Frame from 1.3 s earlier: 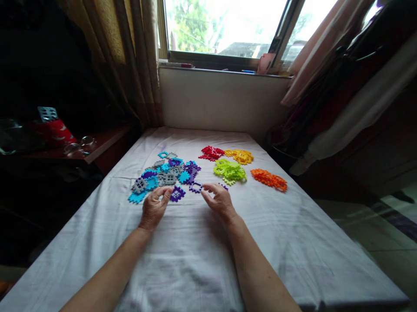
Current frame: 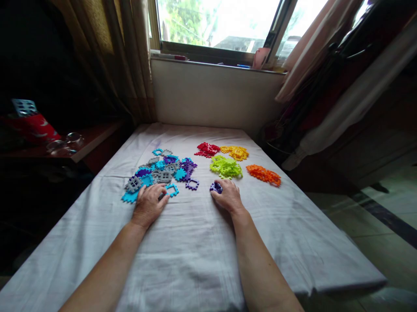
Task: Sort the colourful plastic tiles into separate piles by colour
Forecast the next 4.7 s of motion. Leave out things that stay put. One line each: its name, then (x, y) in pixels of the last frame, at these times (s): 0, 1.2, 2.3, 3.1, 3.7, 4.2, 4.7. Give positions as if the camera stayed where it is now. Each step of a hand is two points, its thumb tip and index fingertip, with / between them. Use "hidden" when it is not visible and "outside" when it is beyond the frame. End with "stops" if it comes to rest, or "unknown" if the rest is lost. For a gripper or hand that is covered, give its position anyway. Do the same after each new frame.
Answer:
purple frame tile: (192, 185) (217, 182) hidden hidden hidden hidden hidden
solid purple tile: hidden (185, 176) (217, 186) (213, 188) stops
purple frame tile: hidden hidden (188, 166) (188, 165) (211, 174) (214, 182) hidden
left hand: (166, 195)/(166, 196) (158, 188)/(160, 186) stops
right hand: (214, 191)/(214, 182) (209, 186)/(210, 178) (215, 193)/(219, 179) (188, 168)/(190, 166) (215, 175)/(214, 173) (219, 179)/(218, 181) (190, 177)/(194, 173)

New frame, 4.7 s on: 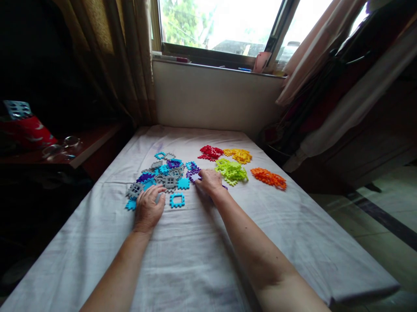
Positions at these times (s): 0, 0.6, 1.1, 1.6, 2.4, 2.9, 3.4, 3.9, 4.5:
solid purple tile: hidden (196, 181) (237, 191) (232, 196) stops
purple lattice tile: hidden hidden (145, 178) (145, 178) (142, 181) (184, 179) (219, 192) (217, 196) (217, 196)
solid purple tile: hidden hidden hidden hidden (148, 180) (148, 180) (148, 180) (149, 179) (211, 184)
left hand: (163, 194)/(166, 191) (162, 194)/(165, 191) (163, 194)/(166, 191) (144, 192)/(136, 183) (147, 183)/(138, 176) (185, 185)/(185, 176) (219, 194)/(218, 185) (154, 180)/(144, 177) (211, 189)/(211, 176)
right hand: (195, 181)/(199, 177) (191, 184)/(198, 179) (232, 196)/(236, 189) (236, 193)/(235, 192) stops

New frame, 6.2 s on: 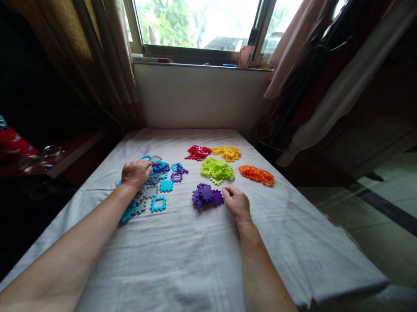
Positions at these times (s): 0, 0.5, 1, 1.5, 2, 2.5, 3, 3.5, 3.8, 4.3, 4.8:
purple frame tile: (154, 166) (189, 193) (189, 192) (189, 192) (189, 192) (189, 192) (189, 192) (189, 192) hidden hidden hidden
purple window tile: (177, 178) (177, 178) (177, 176) (189, 181) hidden hidden hidden hidden hidden hidden hidden
purple lattice tile: hidden hidden hidden hidden (166, 169) (154, 177) (149, 180) (180, 179) (186, 184) hidden hidden
purple plastic tile: hidden hidden hidden hidden hidden hidden hidden hidden (173, 179) (194, 173) (191, 184)
left hand: (151, 167)/(152, 167) (194, 191)/(194, 192) (178, 181)/(175, 176) (192, 188)/(189, 183) (170, 172)/(164, 169) (150, 167)/(152, 179) (157, 182)/(152, 180) (172, 175)/(172, 173) (169, 178)/(171, 177) (192, 172)/(191, 174) (193, 181)/(190, 179)

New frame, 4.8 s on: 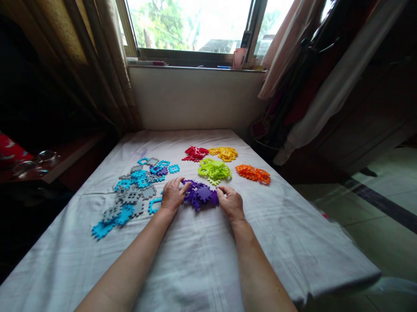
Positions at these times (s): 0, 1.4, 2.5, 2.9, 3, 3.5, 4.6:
solid purple tile: (159, 170) (158, 170) (193, 184) (193, 184) (193, 184) hidden hidden
purple frame tile: hidden hidden (153, 168) (178, 173) (188, 180) hidden hidden
pile of purple tiles: (200, 196) (200, 196) (200, 196) (200, 196) (200, 196) (210, 196) (234, 200)
left hand: (191, 183)/(187, 181) (161, 173)/(159, 168) (155, 171)/(153, 167) (177, 171)/(175, 172) (188, 179)/(186, 177) (207, 190)/(206, 185) (214, 193)/(217, 190)
right hand: (218, 190)/(214, 190) (218, 189)/(214, 190) (219, 190)/(214, 191) (218, 190)/(214, 190) (217, 190)/(214, 188) (213, 190)/(212, 186) (222, 212)/(221, 197)

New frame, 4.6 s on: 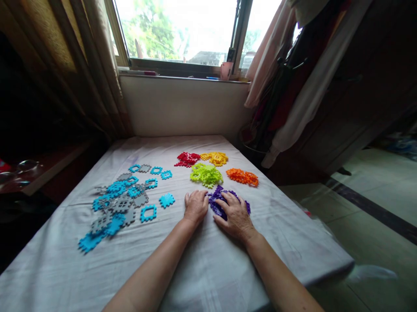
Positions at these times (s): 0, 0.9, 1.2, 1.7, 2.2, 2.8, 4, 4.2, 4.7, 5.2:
pile of purple tiles: (226, 203) (241, 207) stops
blue frame tile: (149, 213) (149, 213) (149, 213) (149, 213) (149, 213) (149, 213) (154, 229) (158, 225) (184, 192) hidden
pile of blue and grey tiles: (118, 206) (118, 206) (118, 206) (125, 210) (127, 212) (133, 219) (126, 215) stops
left hand: (207, 197)/(210, 193) (154, 207)/(157, 195) (102, 198)/(101, 192) (101, 201)/(103, 195) (106, 202)/(102, 195) (106, 203)/(111, 197) (115, 219)/(120, 214) (110, 219)/(116, 216) (114, 220)/(119, 218) (88, 215)/(98, 213)
right hand: (215, 215)/(214, 201) (207, 203)/(206, 198) (170, 192)/(171, 182) (147, 179)/(150, 176) (121, 176)/(130, 169) (151, 188)/(150, 182) (157, 239)/(158, 223) (161, 233)/(161, 219) (184, 198)/(187, 191) (173, 198)/(171, 193)

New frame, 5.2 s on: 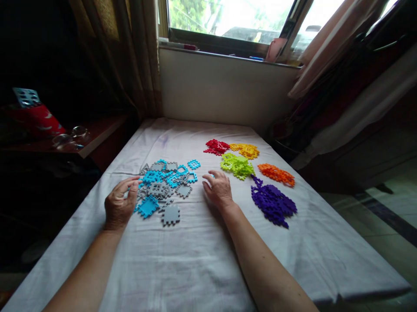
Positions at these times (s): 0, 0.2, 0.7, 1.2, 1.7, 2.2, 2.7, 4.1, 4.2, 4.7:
solid blue tile: (191, 186) (191, 186) (216, 182) (209, 173) (209, 169) (208, 166) (207, 162) stops
blue open tile: (191, 178) (191, 179) (210, 177) (208, 171) (208, 167) (207, 164) (207, 161) stops
blue lattice tile: hidden hidden (173, 181) (173, 181) (173, 181) (173, 181) (173, 181) (190, 164) (195, 162) (196, 162)
left hand: (136, 183)/(141, 184) (129, 182)/(135, 182) (132, 183)/(138, 182) (134, 183)/(140, 183) (134, 182)/(139, 182) (133, 182)/(139, 182) (134, 181)/(139, 182) (132, 181)/(137, 181) (131, 181)/(137, 181) (123, 180)/(129, 179)
right hand: (205, 182)/(202, 177) (193, 185)/(191, 181) (211, 182)/(211, 182) (210, 177)/(208, 174) (197, 165)/(199, 160) (194, 165)/(193, 167) (179, 174)/(180, 172) (188, 170)/(192, 164) (192, 165)/(197, 161) (171, 176)/(167, 172)

